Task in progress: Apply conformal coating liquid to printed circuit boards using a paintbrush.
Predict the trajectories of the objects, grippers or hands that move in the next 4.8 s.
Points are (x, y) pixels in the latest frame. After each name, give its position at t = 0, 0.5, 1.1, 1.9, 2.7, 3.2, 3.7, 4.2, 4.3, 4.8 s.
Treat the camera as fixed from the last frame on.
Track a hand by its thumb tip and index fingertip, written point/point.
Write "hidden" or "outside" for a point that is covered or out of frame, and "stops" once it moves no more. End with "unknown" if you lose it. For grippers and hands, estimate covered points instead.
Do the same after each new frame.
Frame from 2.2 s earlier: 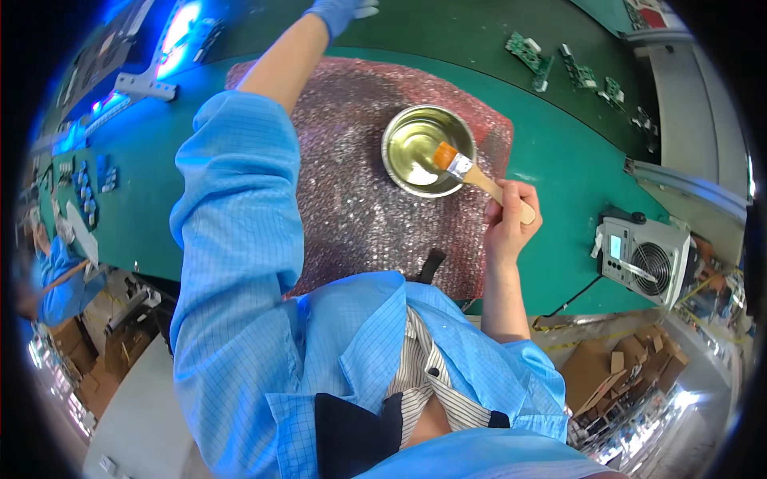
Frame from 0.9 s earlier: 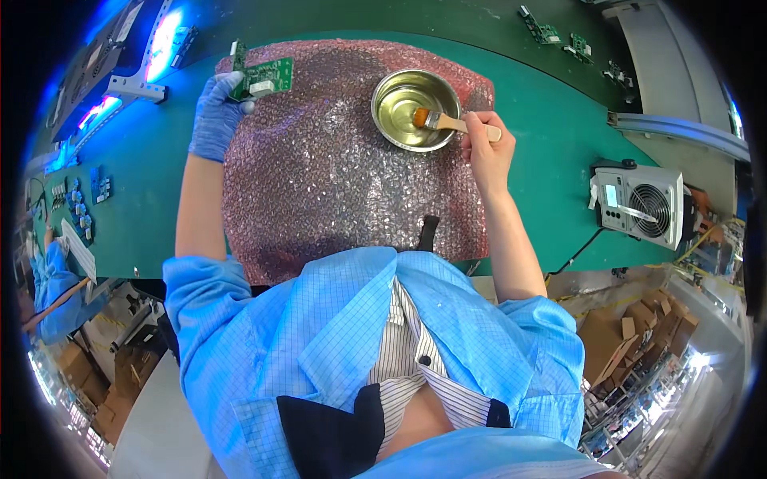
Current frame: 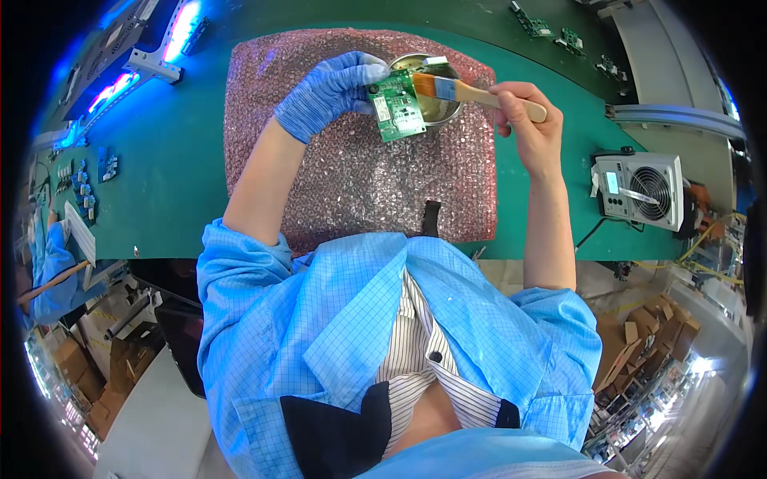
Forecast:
wooden-handled paintbrush: (477, 96) (459, 113) (436, 120) (447, 115) (462, 111) (475, 113) (470, 110) (465, 108) (462, 104) (483, 100)
green circuit board: (398, 104) (396, 104) (392, 101) (388, 68) (275, 18) hidden hidden hidden hidden hidden
green circuit board: (533, 25) (533, 25) (533, 25) (533, 25) (533, 25) (533, 25) outside (332, 2) (296, 12) (292, 35)
left hand: (378, 70)/(385, 71) (380, 74)/(381, 70) (374, 75)/(373, 69) (348, 63)/(348, 54) (250, 18)/(248, 24) outside (517, 18)/(497, 14) (302, 7)/(295, 8) (275, 14)/(264, 19) (262, 39)/(268, 34)
right hand: (505, 94)/(494, 93) (470, 108)/(465, 112) (444, 112)/(445, 113) (466, 103)/(460, 110) (486, 107)/(479, 112) (507, 115)/(495, 120) unknown

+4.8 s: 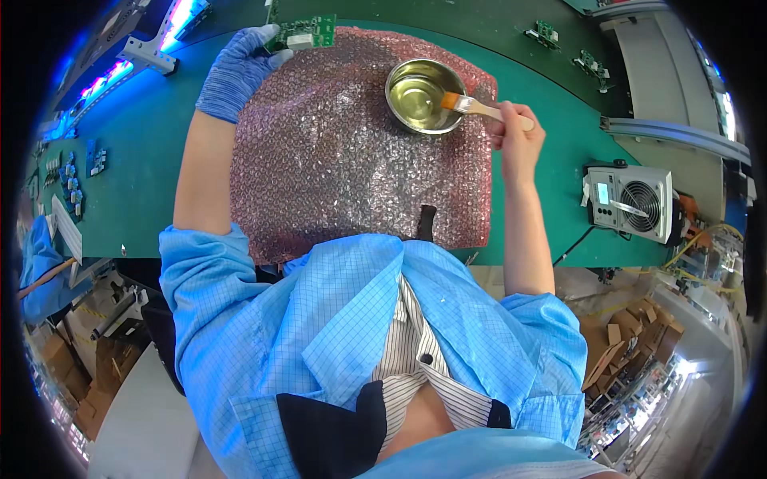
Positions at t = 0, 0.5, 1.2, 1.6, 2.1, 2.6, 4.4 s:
wooden-handled paintbrush: (485, 110) (498, 101) (457, 131) (437, 109) (460, 109) (452, 118) (492, 124)
green circuit board: (304, 34) (391, 97) (399, 101) (404, 106) (402, 96) (397, 72) hidden
left hand: (265, 33)/(271, 28) (362, 57)/(376, 57) (385, 63)/(387, 59) (389, 69)/(390, 62) (379, 62)/(382, 55) (362, 52)/(360, 43) outside
right hand: (506, 104)/(499, 112) (529, 103)/(516, 103) (474, 117)/(470, 123) (450, 107)/(450, 106) (479, 108)/(471, 109) (471, 111)/(466, 117) (521, 130)/(511, 133)

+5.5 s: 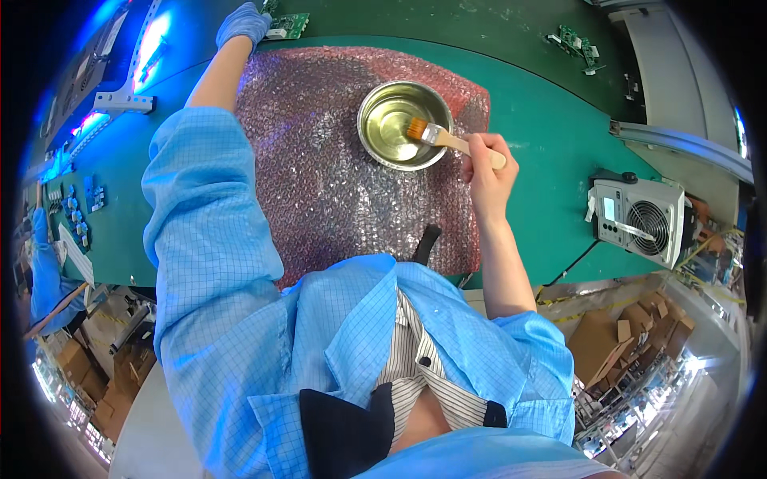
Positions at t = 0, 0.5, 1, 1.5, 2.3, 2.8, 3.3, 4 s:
wooden-handled paintbrush: (455, 143) (456, 137) (498, 143) (426, 148) (404, 164) (433, 166) (433, 162) (461, 124)
green circuit board: (285, 25) (277, 53) (306, 166) (341, 245) (343, 226) (338, 219) (343, 167) (291, 75)
left hand: (264, 12)/(252, 15) (246, 48)/(254, 41) (290, 87)/(304, 75) (351, 124)/(363, 112) (348, 115)/(355, 102) (336, 108)/(346, 91) (327, 94)/(322, 81) (264, 46)/(266, 45)
right hand: (476, 137)/(471, 145) (476, 128)/(470, 137) (527, 141)/(516, 143) (448, 152)/(439, 142) (418, 164)/(420, 158) (445, 157)/(440, 158) (454, 153)/(449, 158) (487, 125)/(477, 113)

